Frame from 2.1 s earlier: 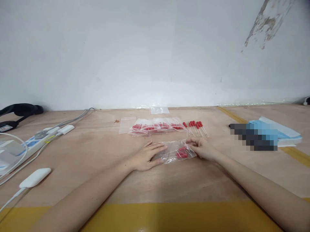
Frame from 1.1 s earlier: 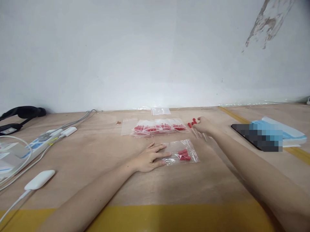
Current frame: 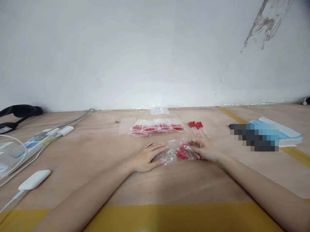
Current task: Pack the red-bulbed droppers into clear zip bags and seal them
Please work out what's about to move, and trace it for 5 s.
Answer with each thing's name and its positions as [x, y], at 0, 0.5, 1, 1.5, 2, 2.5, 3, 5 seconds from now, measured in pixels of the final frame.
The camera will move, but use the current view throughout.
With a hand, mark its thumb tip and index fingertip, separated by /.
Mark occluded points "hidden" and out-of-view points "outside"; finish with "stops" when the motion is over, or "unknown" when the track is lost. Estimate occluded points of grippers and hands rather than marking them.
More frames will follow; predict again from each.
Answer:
clear zip bag of droppers: [176, 151] [177, 152] [178, 152] [176, 151] [176, 151] [174, 151] [176, 151] [180, 123]
clear zip bag: [128, 126] [128, 126] [128, 126] [128, 126] [128, 126] [128, 126] [128, 126] [167, 161]
red-bulbed dropper: [181, 148] [173, 150] [173, 150] [173, 150] hidden hidden hidden hidden
red-bulbed dropper: hidden hidden [194, 126] [196, 136] [182, 148] [175, 150] hidden hidden
left hand: [164, 163]/[168, 147] [163, 163]/[168, 154] [163, 163]/[167, 154] [163, 164]/[168, 152] [163, 164]/[168, 150] [163, 163]/[168, 148] [163, 164]/[168, 149] [149, 159]/[158, 157]
right hand: [185, 148]/[184, 147] [190, 140]/[191, 140] [187, 128]/[189, 125] [194, 135]/[202, 128] [186, 146]/[187, 144] [184, 148]/[181, 147] [180, 145]/[179, 147] [201, 122]/[203, 124]

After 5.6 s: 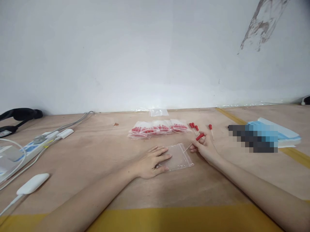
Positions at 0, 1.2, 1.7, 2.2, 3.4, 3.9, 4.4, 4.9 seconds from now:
red-bulbed dropper: [195, 142] [177, 156] [175, 156] [175, 156] [175, 156] hidden hidden hidden
red-bulbed dropper: [212, 131] [212, 131] [221, 131] [226, 130] [183, 152] [176, 152] [175, 154] [175, 155]
left hand: [168, 170]/[173, 155] [166, 166]/[169, 154] [165, 167]/[170, 156] [165, 167]/[169, 154] [165, 168]/[171, 149] [166, 168]/[170, 149] [166, 168]/[169, 150] [165, 168]/[169, 152]
right hand: [190, 139]/[198, 133] [184, 157]/[180, 155] [219, 131]/[224, 130] [221, 130]/[224, 124] [186, 152]/[188, 152] [182, 146]/[183, 147] [182, 149]/[187, 150] [200, 133]/[202, 129]

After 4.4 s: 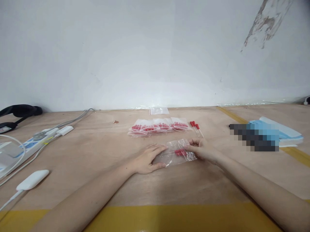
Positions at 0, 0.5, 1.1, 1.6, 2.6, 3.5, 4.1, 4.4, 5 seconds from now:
red-bulbed dropper: [200, 130] [200, 131] [198, 135] [204, 135] [179, 151] [175, 153] hidden hidden hidden
red-bulbed dropper: [196, 127] [196, 127] [196, 127] [196, 127] [196, 127] hidden [194, 139] [191, 141] [179, 150]
right hand: [183, 147]/[187, 149] [201, 131]/[203, 128] [196, 134]/[201, 124] [201, 134]/[210, 127] [184, 148]/[181, 149] unknown

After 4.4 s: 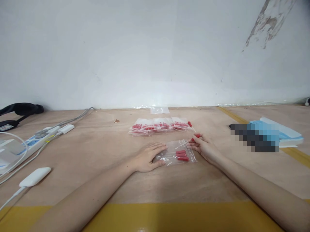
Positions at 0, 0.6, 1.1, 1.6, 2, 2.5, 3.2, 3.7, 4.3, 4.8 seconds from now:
clear zip bag: [176, 153] [177, 153] [176, 152] [176, 152] [175, 152] [176, 152] [175, 152] [173, 154] [167, 150] [167, 150]
pile of filled zip bags: [172, 124] [172, 124] [172, 124] [172, 124] [172, 124] [172, 124] [172, 124] [172, 124] [175, 124] [184, 124]
red-bulbed dropper: [191, 140] [180, 149] [173, 150] [173, 150] [173, 150] hidden hidden hidden hidden hidden
red-bulbed dropper: [193, 128] [193, 128] [193, 128] [200, 122] [194, 136] [183, 144] [174, 146] hidden hidden hidden
right hand: [191, 138]/[195, 136] [185, 144]/[188, 137] [194, 131]/[196, 128] [195, 126]/[201, 115] [191, 136]/[199, 128] [186, 143]/[187, 142] [183, 144]/[182, 146] [181, 148]/[183, 146] [169, 133]/[167, 123] [178, 128]/[173, 124]

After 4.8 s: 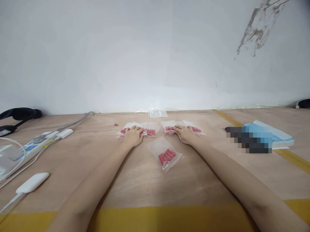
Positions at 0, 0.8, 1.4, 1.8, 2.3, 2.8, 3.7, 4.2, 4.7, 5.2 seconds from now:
clear zip bag: [165, 153] [162, 145] [161, 142] [161, 139] [160, 138] [159, 136] [160, 135] [156, 129] [152, 127] [152, 127]
clear zip bag of droppers: hidden [180, 128] [180, 128] [180, 128] [180, 128] [180, 128] [180, 128] [180, 128] [167, 136] [169, 135]
pile of filled zip bags: [137, 131] [123, 133] stops
pile of filled zip bags: [182, 128] [200, 130] stops
left hand: [142, 135]/[144, 130] [149, 137]/[147, 133] [158, 155]/[161, 143] [154, 149]/[154, 151] [161, 145]/[162, 145] [163, 143]/[163, 144] [157, 145]/[159, 140] [159, 138]/[160, 132] [160, 143]/[163, 139] [167, 145]/[168, 143]
right hand: [176, 131]/[172, 128] [163, 156]/[158, 144] [172, 149]/[169, 150] [173, 146]/[172, 149] [167, 144]/[168, 146] [166, 142]/[167, 144] [172, 140]/[171, 141] [182, 133]/[179, 132] [170, 141]/[165, 141] [179, 140]/[179, 141]

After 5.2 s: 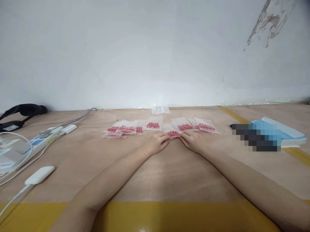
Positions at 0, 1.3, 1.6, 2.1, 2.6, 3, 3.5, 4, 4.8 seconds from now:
clear zip bag of droppers: [171, 131] [170, 131] [170, 131] [171, 131] [179, 124] [167, 120] [164, 121] stops
left hand: [169, 142]/[170, 139] [175, 137]/[174, 138] [174, 137]/[173, 138] [165, 135]/[163, 137] [164, 135]/[161, 125] [163, 136]/[159, 124] [166, 133]/[164, 125] [174, 139]/[176, 133] [179, 138]/[180, 137]
right hand: [181, 137]/[181, 138] [178, 137]/[178, 138] [179, 137]/[180, 139] [184, 135]/[183, 137] [184, 130]/[182, 131] [173, 123]/[170, 123] [174, 135]/[177, 131] [194, 139]/[185, 134] [191, 135]/[191, 137]

